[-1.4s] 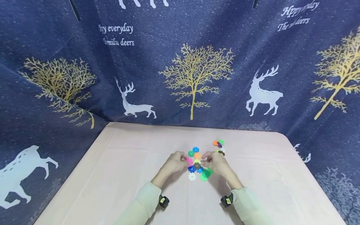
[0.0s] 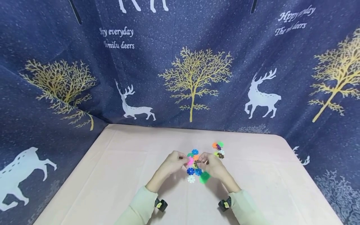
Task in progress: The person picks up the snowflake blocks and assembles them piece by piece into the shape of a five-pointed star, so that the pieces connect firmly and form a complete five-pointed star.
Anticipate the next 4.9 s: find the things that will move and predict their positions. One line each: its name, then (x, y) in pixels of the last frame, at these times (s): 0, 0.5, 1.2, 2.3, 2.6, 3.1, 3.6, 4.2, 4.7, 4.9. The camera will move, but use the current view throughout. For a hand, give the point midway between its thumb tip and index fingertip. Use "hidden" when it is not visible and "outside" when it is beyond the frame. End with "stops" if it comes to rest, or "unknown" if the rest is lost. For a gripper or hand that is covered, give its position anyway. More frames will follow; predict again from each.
brown snowflake block: (197, 163) (198, 158) (197, 157) (197, 156) (197, 155) (193, 154) stops
right hand: (198, 165) (200, 159) (199, 158) (198, 157) (198, 156) (200, 155) (204, 166) (203, 178) stops

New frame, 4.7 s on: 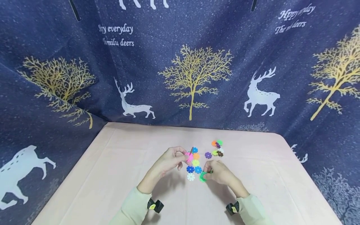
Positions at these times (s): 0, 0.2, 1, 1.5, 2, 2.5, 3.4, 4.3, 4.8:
pink snowflake block: (189, 157) (189, 157) (190, 157) (192, 157) (194, 158) (196, 159) (197, 159) (207, 147) (217, 143)
brown snowflake block: (192, 151) (192, 151) (193, 151) (195, 151) (197, 152) (199, 151) (200, 151) (212, 143) (223, 142)
dark green snowflake block: (204, 174) (203, 173) (203, 159) (204, 155) (202, 155) (202, 154) (203, 154) (214, 146) (224, 145)
left hand: (188, 158) (188, 158) (189, 158) (191, 159) (193, 159) (194, 158) (196, 158) (194, 158) (190, 156)
right hand: (204, 177) (204, 174) (204, 162) (204, 157) (201, 158) (200, 157) (201, 158) (213, 149) (224, 146)

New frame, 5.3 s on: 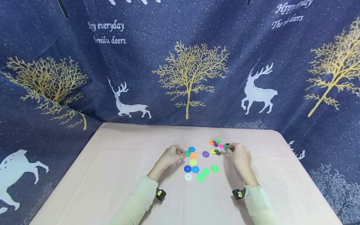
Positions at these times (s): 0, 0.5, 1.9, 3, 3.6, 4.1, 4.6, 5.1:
yellow snowflake block: (193, 162) (193, 162) (193, 162) (191, 162) (193, 157) (196, 151) stops
right hand: (228, 149) (230, 152) (213, 153) (193, 164) (194, 158) (197, 152) stops

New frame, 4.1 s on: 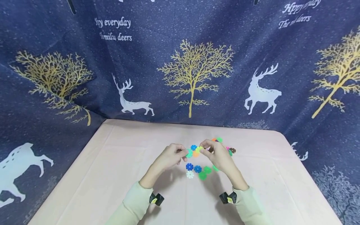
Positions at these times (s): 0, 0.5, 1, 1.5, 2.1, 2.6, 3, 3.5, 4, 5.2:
yellow snowflake block: (199, 149) (198, 150) (198, 150) (197, 149) (193, 147) (190, 144) (190, 143) (190, 144) (191, 145) (195, 150)
medium blue snowflake block: (197, 169) (197, 169) (197, 169) (197, 169) (197, 169) (197, 169) (198, 167) (199, 167) (198, 161) (199, 153)
right hand: (199, 150) (198, 151) (198, 150) (198, 150) (198, 153) (196, 166) (196, 170) (198, 170) (197, 164) (198, 156)

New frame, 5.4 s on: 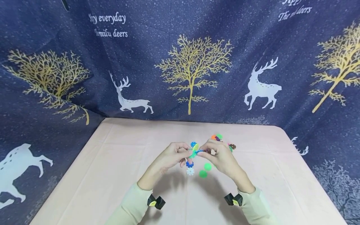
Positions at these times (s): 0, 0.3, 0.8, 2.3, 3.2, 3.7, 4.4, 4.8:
mint green snowflake block: (193, 154) (195, 155) (196, 155) (209, 150) (223, 159) stops
yellow snowflake block: (196, 148) (198, 148) (199, 148) (214, 146) hidden hidden hidden hidden
medium blue snowflake block: (199, 151) (199, 152) (199, 152) (215, 150) (227, 157) hidden hidden hidden
left hand: (192, 154) (194, 155) (195, 155) (192, 153) (192, 144) (194, 145) (192, 147) (189, 148)
right hand: (198, 155) (199, 156) (199, 156) (215, 152) (228, 159) (228, 160) (225, 157) (220, 156)

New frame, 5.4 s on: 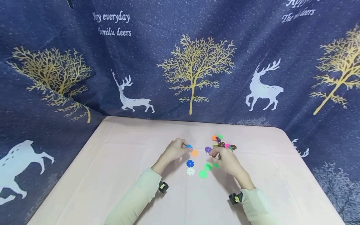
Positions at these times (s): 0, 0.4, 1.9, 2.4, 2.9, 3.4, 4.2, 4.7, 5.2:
light blue snowflake block: (189, 146) (191, 149) (191, 151) (191, 149) (193, 150) (197, 153) stops
dark blue snowflake block: (190, 164) (190, 164) (198, 152) (199, 148) (199, 147) (201, 151) (203, 150) (202, 150) (200, 148)
left hand: (190, 149) (191, 152) (190, 152) (190, 150) (192, 150) (197, 154) stops
right hand: (209, 158) (197, 160) (196, 155) (198, 150) (200, 150) (202, 154) (206, 155) (207, 165) (209, 167)

